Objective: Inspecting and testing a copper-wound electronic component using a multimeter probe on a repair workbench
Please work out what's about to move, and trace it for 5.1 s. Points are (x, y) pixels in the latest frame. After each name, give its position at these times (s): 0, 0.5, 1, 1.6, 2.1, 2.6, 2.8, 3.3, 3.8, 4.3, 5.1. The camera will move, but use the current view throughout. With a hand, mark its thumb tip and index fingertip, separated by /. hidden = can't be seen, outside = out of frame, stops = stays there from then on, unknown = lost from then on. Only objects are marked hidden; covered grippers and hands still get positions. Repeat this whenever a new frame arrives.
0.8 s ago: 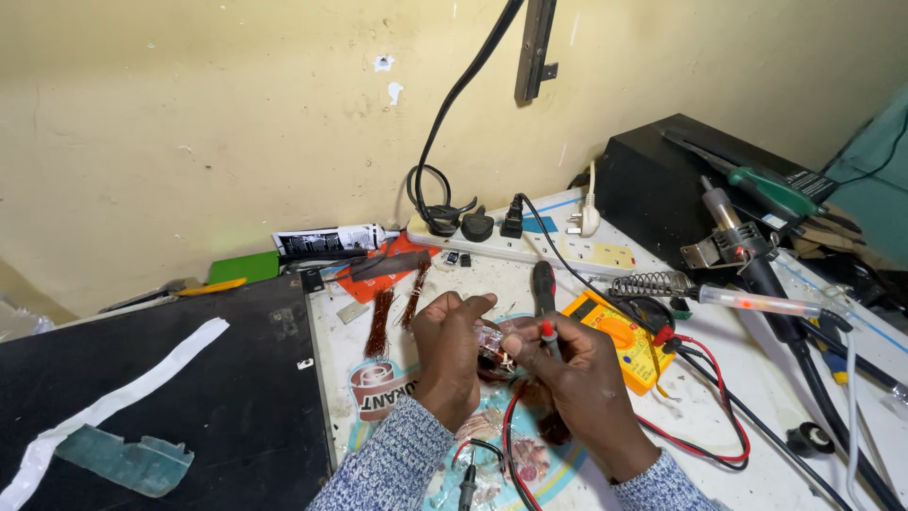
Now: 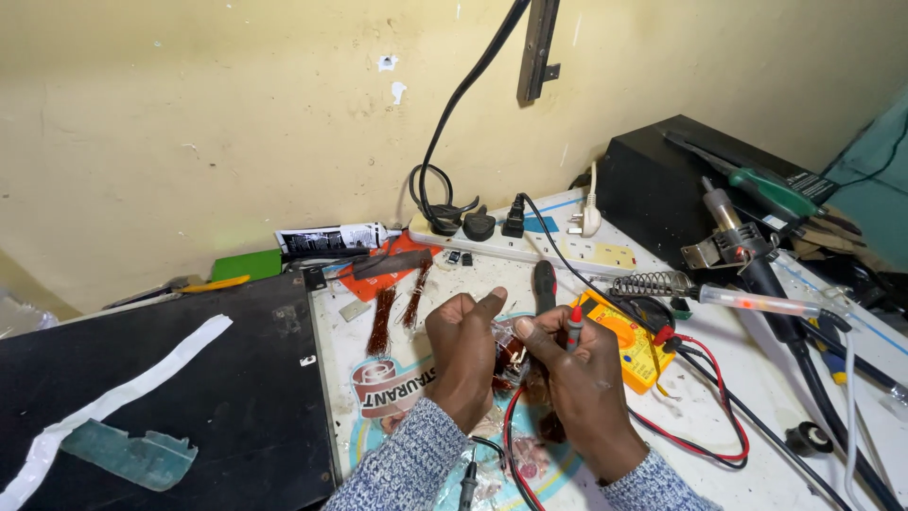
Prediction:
copper-wound component with clear plastic housing: (508, 352) (517, 366) (487, 347) (498, 357) (510, 354) (503, 361) (499, 360) (493, 359) (492, 367) (493, 370) (508, 359)
red multimeter probe: (573, 331) (580, 331) (546, 352) (555, 340) (546, 380) (553, 364) (554, 360) (560, 376) (563, 364) (562, 380) (556, 361)
left hand: (500, 292)/(471, 328) (520, 291)/(497, 335) (485, 280)/(469, 316) (502, 294)/(472, 324) (504, 295)/(474, 329) (512, 301)/(477, 330) (514, 300)/(473, 329) (495, 279)/(478, 328) (499, 282)/(484, 340) (496, 286)/(490, 339) (491, 289)/(480, 329)
right hand: (519, 322)/(530, 347) (535, 324)/(523, 312) (504, 341)/(499, 339) (522, 328)/(505, 346) (545, 386)/(535, 374) (527, 362)/(524, 368) (521, 351)/(521, 364) (511, 372)/(503, 355) (516, 369)/(510, 370) (512, 378)/(512, 391) (524, 345)/(512, 345)

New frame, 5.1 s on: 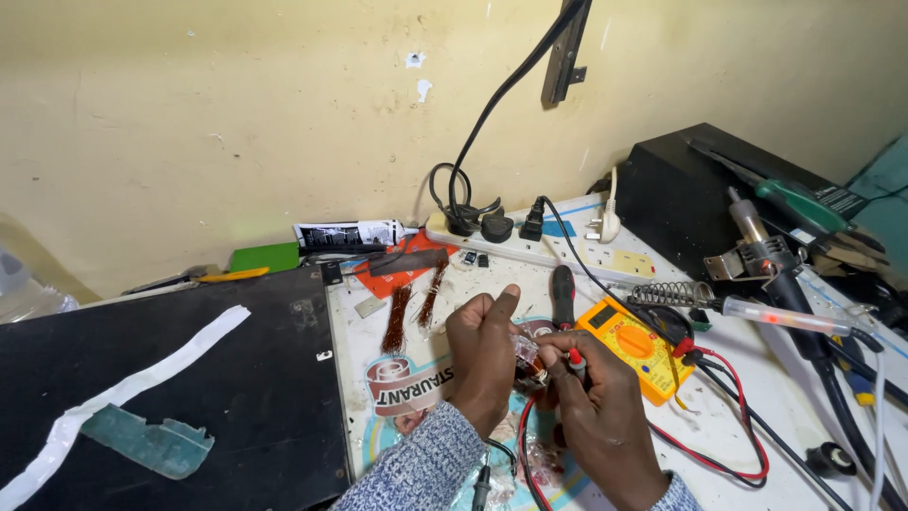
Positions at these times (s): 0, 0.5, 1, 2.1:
copper-wound component with clear plastic housing: (528, 362) (515, 348) (500, 343) (525, 356)
left hand: (512, 291)/(500, 331) (504, 283)/(479, 316) (494, 281)/(514, 311) (536, 297)/(529, 328)
right hand: (546, 349)/(533, 348) (520, 373)/(522, 332) (537, 361)/(536, 348) (544, 364)/(546, 367)

